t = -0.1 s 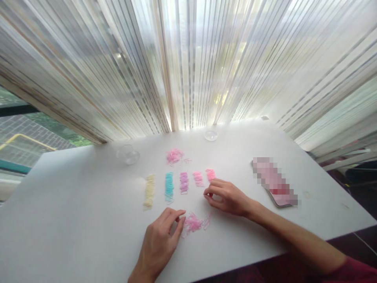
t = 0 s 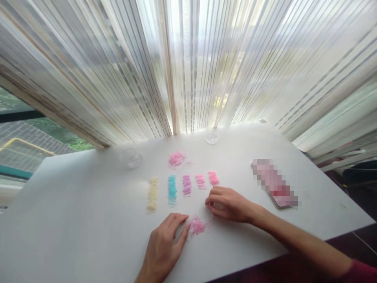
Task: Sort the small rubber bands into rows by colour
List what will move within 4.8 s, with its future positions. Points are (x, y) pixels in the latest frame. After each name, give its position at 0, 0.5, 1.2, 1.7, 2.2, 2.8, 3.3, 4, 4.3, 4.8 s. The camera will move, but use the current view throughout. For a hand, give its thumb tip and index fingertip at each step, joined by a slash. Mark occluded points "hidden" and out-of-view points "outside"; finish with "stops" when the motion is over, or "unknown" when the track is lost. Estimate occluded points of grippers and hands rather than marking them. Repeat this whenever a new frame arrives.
light pink rubber band: hidden hidden (201, 214) (196, 195) (196, 188) hidden hidden hidden hidden hidden
purple rubber band: hidden hidden hidden hidden hidden (186, 202) (188, 194) hidden hidden hidden
purple rubber band: hidden hidden hidden hidden hidden hidden hidden (201, 202) (201, 201) (186, 193)
left hand: (186, 224)/(189, 219) (193, 223)/(199, 224) (196, 218)/(198, 217) (189, 218)/(192, 217) (188, 219)/(192, 220) (184, 205)/(185, 201) (183, 195)/(185, 191) (196, 206)/(200, 200) (196, 204)/(199, 205) (180, 193)/(183, 194)
right hand: (210, 205)/(208, 209) (220, 216)/(214, 213) (208, 215)/(206, 215) (201, 196)/(197, 197) (198, 191)/(195, 192) (207, 219)/(203, 219) (206, 215)/(203, 218) (205, 201)/(205, 207) (205, 199)/(205, 205) (208, 198)/(205, 201)

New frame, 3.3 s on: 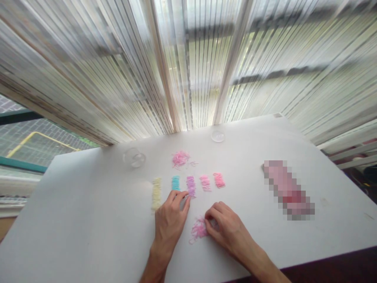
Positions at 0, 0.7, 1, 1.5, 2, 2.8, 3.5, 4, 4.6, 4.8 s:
purple rubber band: hidden (205, 207) (205, 206) (190, 196) (192, 197) hidden hidden hidden hidden hidden
coral pink rubber band: hidden hidden hidden hidden hidden hidden hidden (214, 207) (220, 191) (222, 187)
left hand: (186, 197)/(188, 194) (200, 211)/(204, 205) (200, 209)/(203, 210) (184, 196)/(186, 197) (187, 198)/(190, 197) (187, 205)/(189, 204) (196, 234)/(200, 234) (196, 235)/(201, 236) (208, 202)/(210, 200) (207, 200)/(208, 201)
right hand: (210, 220)/(207, 222) (209, 207)/(209, 213) (210, 204)/(209, 210) (213, 203)/(210, 206) (213, 204)/(209, 205) (219, 219)/(214, 218) (214, 228)/(210, 230) (221, 207)/(219, 209) (225, 192)/(223, 193) (227, 186)/(226, 188)

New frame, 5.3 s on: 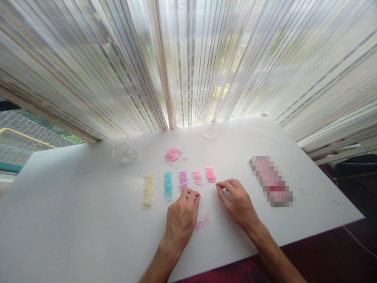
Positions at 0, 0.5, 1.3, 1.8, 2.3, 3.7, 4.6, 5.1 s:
coral pink rubber band: (202, 196) (202, 198) (213, 186) (214, 187) (212, 186) hidden hidden hidden
coral pink rubber band: hidden hidden hidden hidden hidden hidden (198, 210) (207, 196)
left hand: (196, 197)/(198, 198) (197, 202)/(199, 202) (194, 204)/(195, 199) (186, 217)/(188, 214) (179, 221)/(183, 216) (192, 200)/(194, 201) (183, 212)/(186, 209) (184, 216)/(187, 214)
right hand: (219, 187)/(215, 186) (207, 200)/(203, 199) (218, 187)/(215, 189) (220, 191)/(217, 191) (218, 191)/(214, 189) (206, 204)/(203, 201) (204, 211)/(200, 210) (212, 196)/(210, 198)

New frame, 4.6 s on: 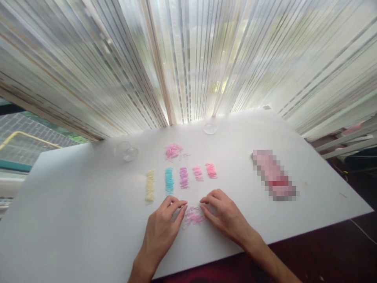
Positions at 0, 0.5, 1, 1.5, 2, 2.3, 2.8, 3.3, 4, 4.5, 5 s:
coral pink rubber band: (198, 204) (207, 191) (213, 176) hidden hidden hidden hidden hidden hidden hidden hidden
purple rubber band: hidden hidden hidden (192, 206) (188, 195) (183, 186) hidden hidden hidden hidden hidden
left hand: (183, 206)/(187, 203) (185, 211)/(188, 208) (186, 212)/(189, 212) (181, 210)/(185, 211) (182, 213)/(185, 213) (183, 217)/(186, 216) (183, 216)/(187, 218) (183, 215)/(186, 217) (185, 215)/(187, 218) (189, 216)/(188, 212) (185, 212)/(187, 212)
right hand: (204, 206)/(200, 204) (212, 191)/(210, 193) (219, 177)/(217, 177) (198, 209)/(195, 209) (193, 195)/(191, 198) (188, 185)/(186, 187) (195, 213)/(193, 215) (196, 213)/(194, 215) (199, 212)/(195, 213) (200, 207)/(196, 209) (200, 203)/(198, 204)

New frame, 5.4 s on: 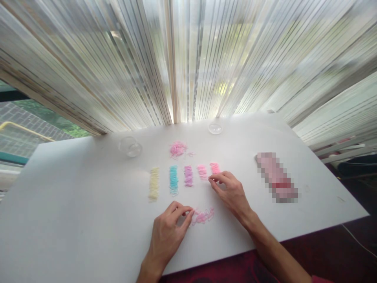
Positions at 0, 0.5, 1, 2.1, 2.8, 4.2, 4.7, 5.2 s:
purple rubber band: (207, 180) (194, 184) (190, 182) hidden hidden hidden hidden hidden
light pink rubber band: hidden hidden hidden hidden hidden (198, 206) (211, 181) (217, 177)
left hand: (190, 212)/(193, 212) (188, 212)/(191, 214) (188, 213)/(191, 214) (192, 212)/(194, 207) (191, 212)/(193, 214) (192, 209)/(191, 207) (188, 200)/(188, 193) (191, 200)/(193, 194)
right hand: (211, 179)/(209, 180) (198, 184)/(195, 184) (195, 182)/(193, 182) (225, 181)/(221, 181) (224, 177)/(221, 176) (205, 206)/(203, 208) (218, 181)/(213, 182) (222, 178)/(218, 178)

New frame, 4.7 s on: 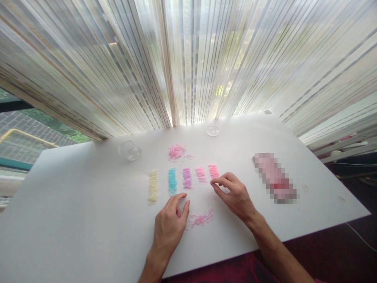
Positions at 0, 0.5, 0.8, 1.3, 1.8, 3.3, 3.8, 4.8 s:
light pink rubber band: (209, 183) (215, 179) (210, 180) (204, 181) (204, 180) hidden hidden hidden
left hand: (186, 202)/(186, 196) (189, 202)/(192, 196) (189, 209)/(193, 207) (187, 209)/(190, 208) (188, 211)/(191, 210) (192, 215)/(194, 213) stops
right hand: (216, 183)/(211, 183) (220, 179)/(216, 179) (215, 179)/(212, 180) (210, 179)/(207, 180) (210, 178)/(207, 179) (223, 178)/(221, 179) stops

